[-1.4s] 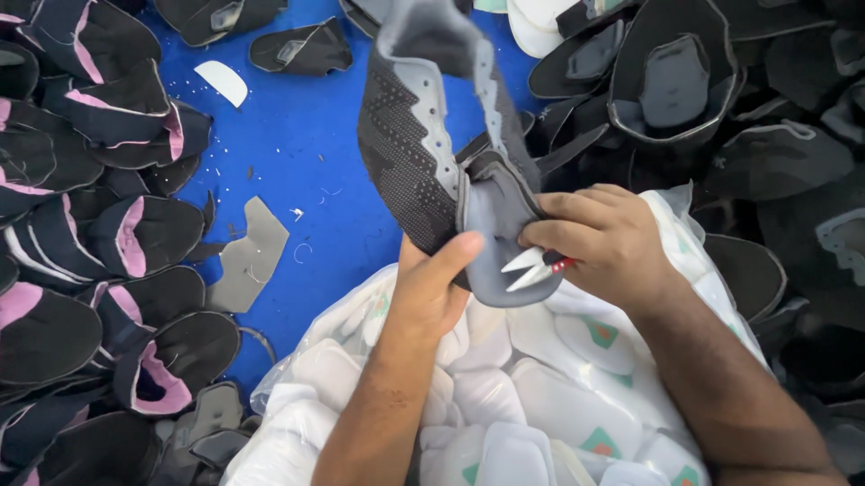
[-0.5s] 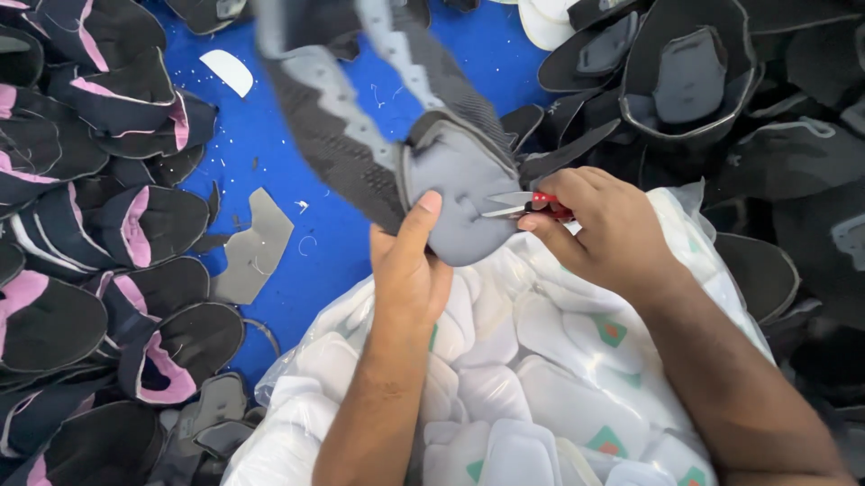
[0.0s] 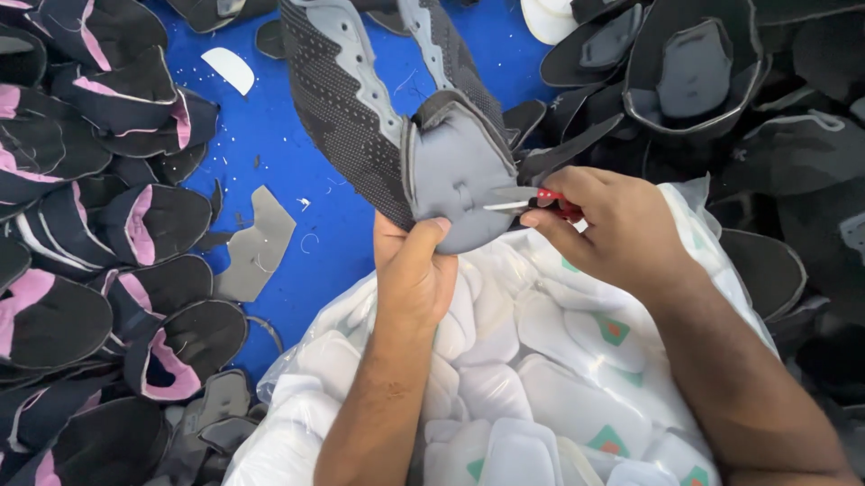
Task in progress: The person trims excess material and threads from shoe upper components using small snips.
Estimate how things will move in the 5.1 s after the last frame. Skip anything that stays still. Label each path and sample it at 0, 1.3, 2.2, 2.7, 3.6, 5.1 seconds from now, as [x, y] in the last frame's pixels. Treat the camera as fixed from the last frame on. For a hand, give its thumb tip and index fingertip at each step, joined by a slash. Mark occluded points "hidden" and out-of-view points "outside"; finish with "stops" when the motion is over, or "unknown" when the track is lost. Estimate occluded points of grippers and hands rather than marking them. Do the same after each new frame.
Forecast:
black and grey knit shoe upper: [412, 135] [447, 135] [451, 133] [428, 136] [418, 134] [522, 208]
red-handled thread snips: [535, 200] [528, 206] [521, 205] [536, 198] [541, 206] [638, 177]
left hand: [444, 225]/[417, 159] [472, 240]/[456, 164] [472, 240]/[449, 169] [447, 230]/[414, 157] [435, 228]/[398, 152] [481, 254]/[489, 191]
right hand: [525, 220]/[552, 198] [519, 231]/[544, 215] [516, 228]/[540, 214] [520, 221]/[551, 191] [530, 225]/[560, 205] [586, 182]/[574, 162]

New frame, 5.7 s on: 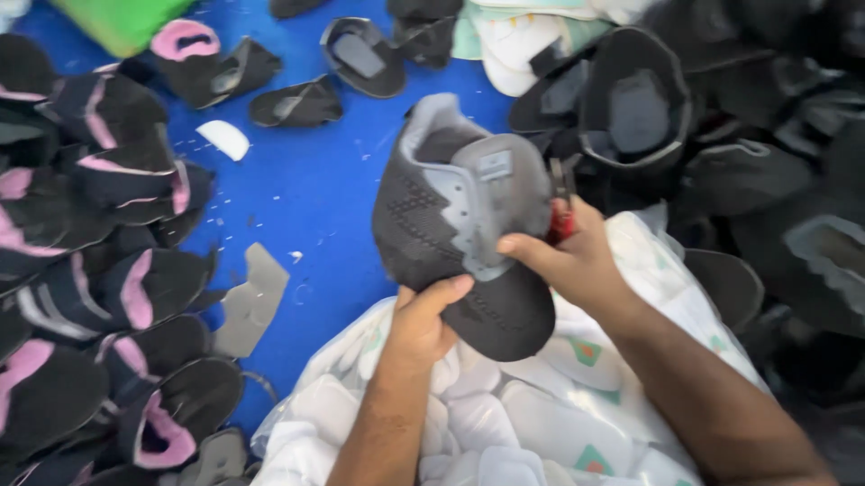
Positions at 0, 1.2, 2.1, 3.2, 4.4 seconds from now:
black and grey knit shoe upper: [466, 227] [447, 252] [503, 216] [466, 210] [461, 209]
red-handled thread snips: [562, 209] [549, 217] [596, 192] [555, 181] [531, 196]
left hand: [461, 284]/[463, 243] [430, 286]/[434, 228] [440, 249]/[460, 209] [436, 231]/[465, 206] [437, 228]/[460, 212]
right hand: [504, 243]/[510, 207] [520, 212]/[511, 194] [557, 206]/[525, 164] [541, 192]/[512, 169] [511, 207]/[485, 188]

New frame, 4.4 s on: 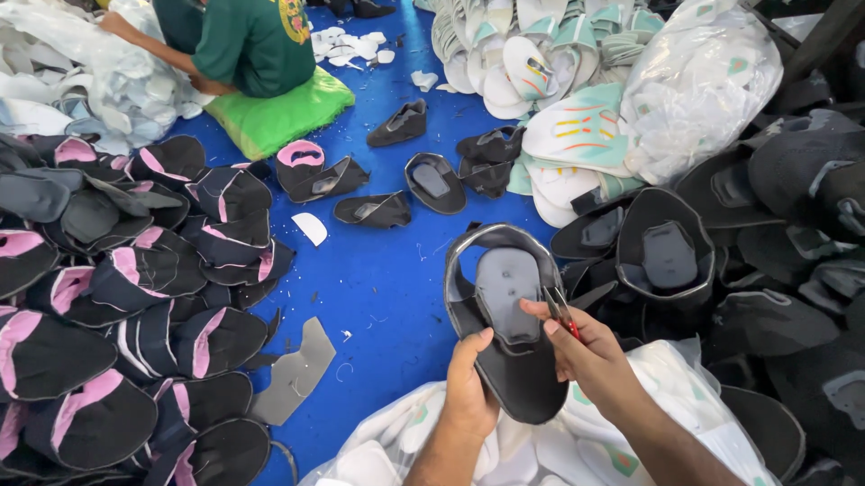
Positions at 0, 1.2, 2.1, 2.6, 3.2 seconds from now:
black and grey knit shoe upper: [506, 320] [480, 320] [478, 301] [456, 294] [459, 298]
red-handled thread snips: [565, 317] [577, 318] [604, 306] [571, 322] [531, 342]
left hand: [484, 333]/[504, 323] [462, 322]/[467, 311] [431, 330]/[470, 306] [461, 325]/[443, 304] [462, 324]/[448, 308]
right hand: [548, 323]/[527, 306] [589, 319]/[556, 316] [570, 311]/[563, 310] [557, 331]/[550, 335] [521, 356]/[539, 337]

